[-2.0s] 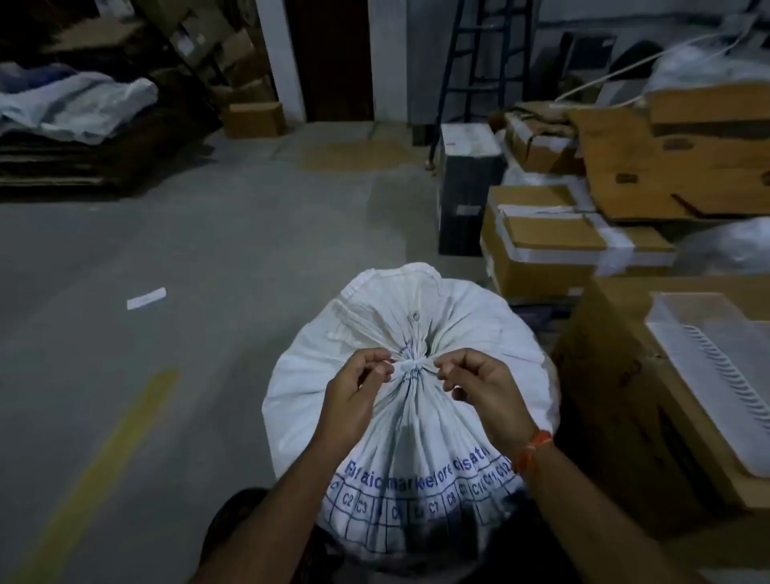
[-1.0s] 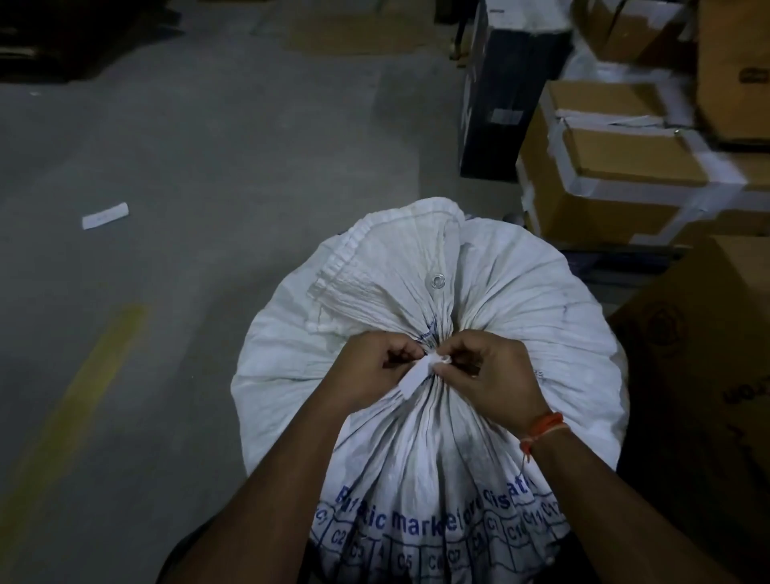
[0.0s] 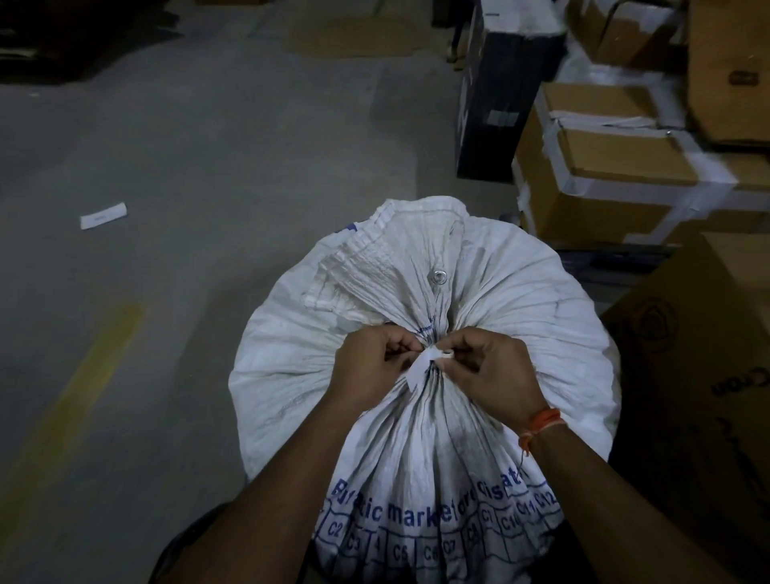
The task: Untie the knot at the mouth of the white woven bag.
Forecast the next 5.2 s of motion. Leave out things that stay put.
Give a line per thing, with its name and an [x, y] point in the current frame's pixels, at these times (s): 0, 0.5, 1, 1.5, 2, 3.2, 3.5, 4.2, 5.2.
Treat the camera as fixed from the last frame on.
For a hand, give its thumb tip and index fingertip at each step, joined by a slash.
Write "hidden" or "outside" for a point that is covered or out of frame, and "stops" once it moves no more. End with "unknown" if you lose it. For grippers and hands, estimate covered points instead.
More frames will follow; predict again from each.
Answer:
right hand: [440, 361]/[441, 351] [441, 361]/[441, 349] [440, 360]/[442, 350] [439, 360]/[439, 351] [440, 363]/[449, 360] [457, 362]/[457, 359] [455, 364]/[460, 368] [448, 361]/[447, 360] [449, 365]/[447, 362]

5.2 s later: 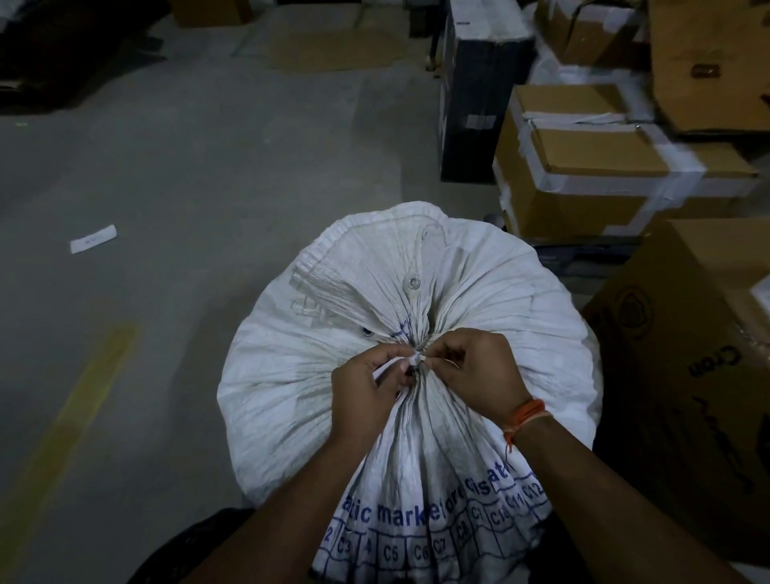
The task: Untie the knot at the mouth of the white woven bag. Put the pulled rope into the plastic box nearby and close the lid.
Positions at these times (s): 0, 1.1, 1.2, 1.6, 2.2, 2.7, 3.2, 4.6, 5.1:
white woven bag with blue print: [411, 397] [411, 400] [410, 399] [411, 400] [411, 400] [411, 403] [427, 417] [425, 404] [425, 404]
thin white rope with tag: [416, 359] [417, 358] [416, 359] [417, 359] [416, 358] [420, 364] [481, 349] [653, 278] [666, 264]
left hand: [401, 360]/[411, 354] [403, 366]/[414, 362] [403, 365]/[411, 362] [405, 365]/[414, 361] [405, 364]/[410, 358] [403, 359]/[415, 357] [417, 371]/[421, 357] [464, 315]/[500, 299] [532, 319]/[538, 304]
right hand: [430, 362]/[428, 360] [429, 367]/[428, 370] [427, 368]/[428, 370] [426, 368]/[430, 371] [424, 366]/[426, 353] [434, 349]/[440, 356] [512, 367]/[516, 371] [718, 360]/[720, 364] [711, 390]/[709, 366]

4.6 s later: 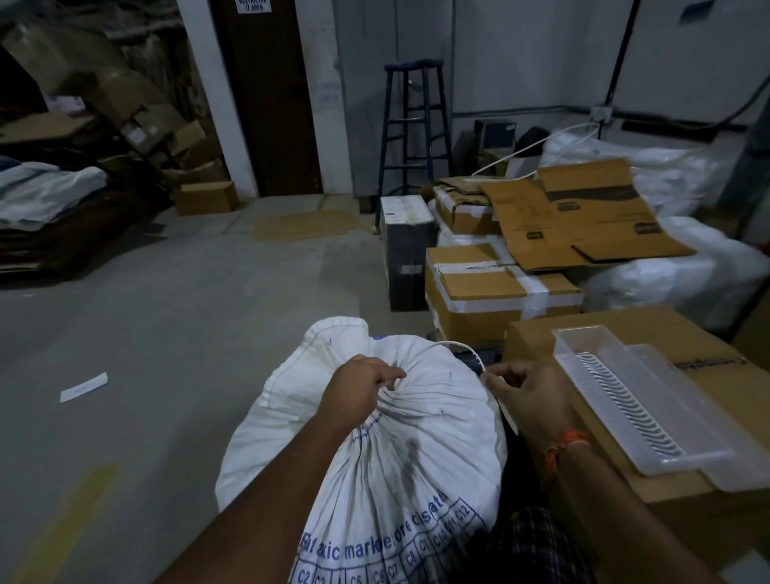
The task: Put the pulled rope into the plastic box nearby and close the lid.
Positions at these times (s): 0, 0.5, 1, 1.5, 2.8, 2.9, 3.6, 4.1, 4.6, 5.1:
thin white rope with tag: [457, 344] [453, 336] [547, 322] [619, 326] [592, 371] [589, 371] [603, 371] [623, 382] [649, 400] [649, 400]
clear plastic box with wavy stripes: [626, 400] [626, 400] [626, 400] [626, 400] [630, 384] [628, 383] [650, 388] [629, 391] [643, 407] [640, 406]
clear plastic lid: [704, 415] [704, 415] [704, 415] [704, 415] [704, 415] [704, 415] [704, 415] [704, 415] [688, 394] [698, 417]
left hand: [381, 378]/[400, 368] [406, 368]/[409, 362] [524, 350]/[524, 349] [601, 358]/[595, 349] [577, 349]/[584, 350] [568, 351]/[579, 355] [595, 369]/[611, 364] [598, 373]/[605, 377] [629, 369]/[626, 366] [659, 360]/[650, 360]
right hand: [483, 375]/[485, 376] [486, 389]/[486, 380] [599, 385]/[601, 375] [666, 384]/[666, 378] [644, 407]/[638, 406] [637, 406]/[634, 409] [594, 376]/[598, 408] [648, 392]/[642, 400] [718, 398]/[710, 400] outside

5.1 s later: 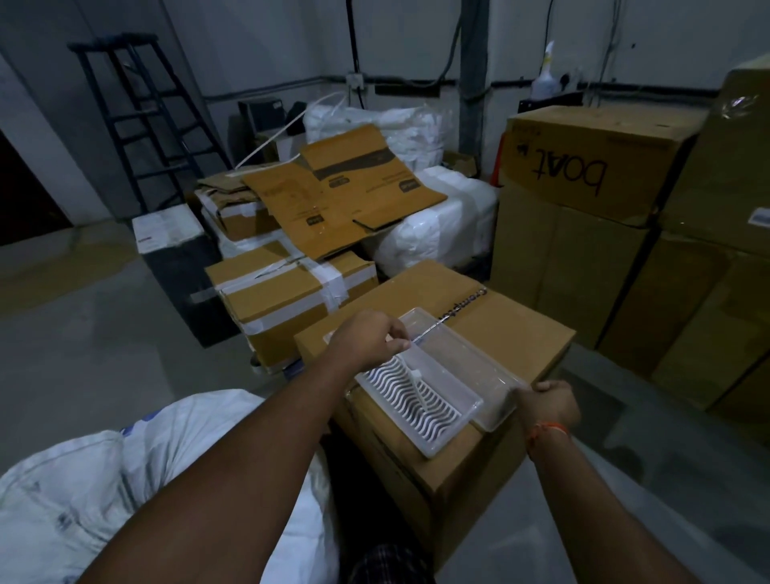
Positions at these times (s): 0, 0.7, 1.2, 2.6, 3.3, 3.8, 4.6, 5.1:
clear plastic box with wavy stripes: [409, 394] [409, 394] [409, 394] [403, 387] [407, 388] [409, 391] [409, 387] [416, 363]
clear plastic lid: [463, 365] [434, 336] [416, 350] [412, 373] [412, 382] [413, 385] [410, 377] [418, 350]
left hand: [409, 338]/[406, 338] [388, 288]/[372, 289] [352, 315]/[343, 299] [350, 346]/[333, 333] [357, 322]/[366, 311] [357, 321]/[358, 311] [371, 373]/[362, 360] [294, 413]/[288, 401]
right hand: [515, 392]/[532, 389] [490, 369]/[489, 361] [456, 419]/[467, 398] [425, 429]/[433, 421] [472, 398]/[471, 391] [471, 392]/[471, 386] [426, 362]/[416, 354] [346, 400]/[341, 383]

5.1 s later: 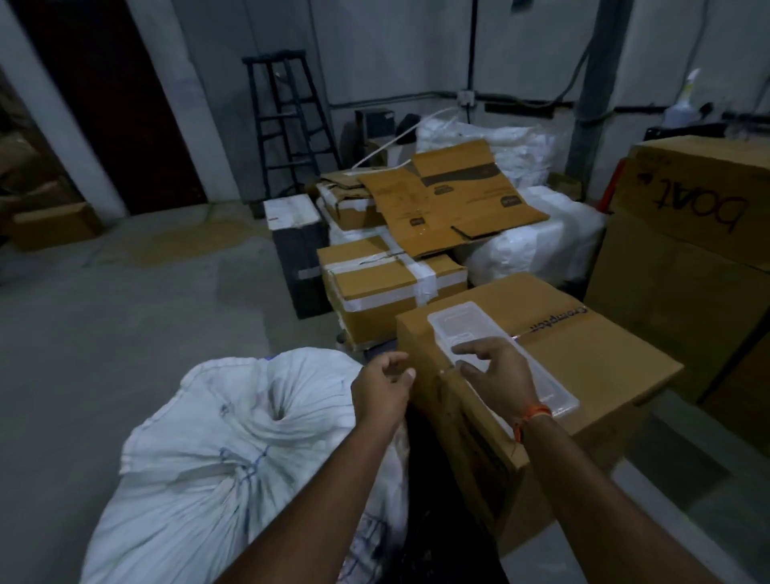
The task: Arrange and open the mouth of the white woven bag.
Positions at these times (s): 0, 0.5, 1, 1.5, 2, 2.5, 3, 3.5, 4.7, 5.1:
white woven bag with blue print: [253, 470] [253, 470] [249, 496] [260, 479] [267, 481] [265, 506] [264, 513] [265, 516] [252, 541] [259, 536]
left hand: [411, 367]/[408, 356] [280, 412]/[277, 401] [231, 437]/[224, 423] [205, 435]/[186, 431] [216, 453]/[199, 436] [229, 535]/[217, 508] [124, 517]/[113, 519] [160, 544]/[149, 512] [185, 561]/[163, 530] outside
right hand: [459, 364]/[455, 351] [313, 412]/[306, 397] [259, 423]/[252, 414] [226, 412]/[217, 403] [240, 429]/[232, 411] [293, 501]/[269, 492] [306, 503]/[282, 493] [311, 506]/[293, 502] [333, 517]/[334, 488] [365, 528]/[361, 504]

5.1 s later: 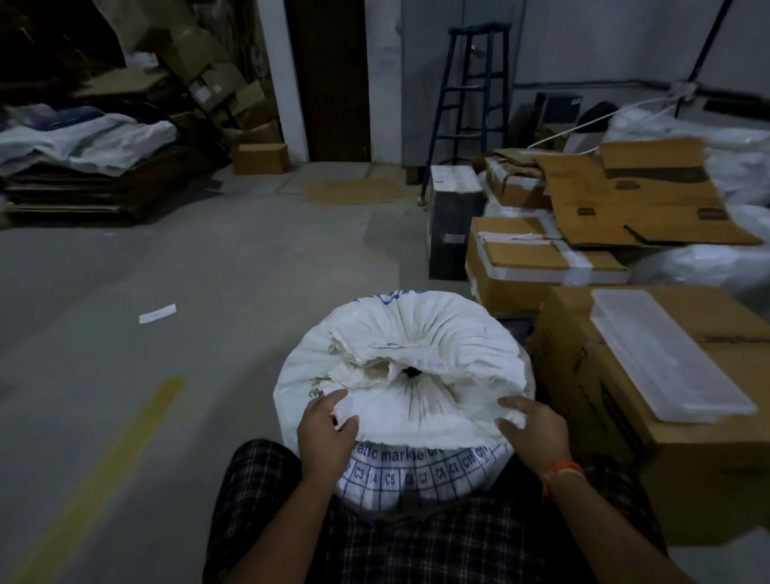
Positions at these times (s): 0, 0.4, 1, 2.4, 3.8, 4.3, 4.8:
white woven bag with blue print: [403, 403] [401, 398] [408, 384] [411, 392] [403, 363] [400, 386] [399, 404]
left hand: [356, 417]/[347, 391] [357, 409]/[351, 382] [351, 392]/[346, 367] [344, 338]/[346, 321] [376, 381]/[378, 359] [354, 384]/[375, 363] [365, 438]/[380, 416]
right hand: [498, 424]/[498, 407] [488, 411]/[479, 383] [491, 334]/[501, 311] [520, 402]/[524, 384] [451, 390]/[447, 370] [460, 394]/[425, 367] [405, 462]/[409, 433]

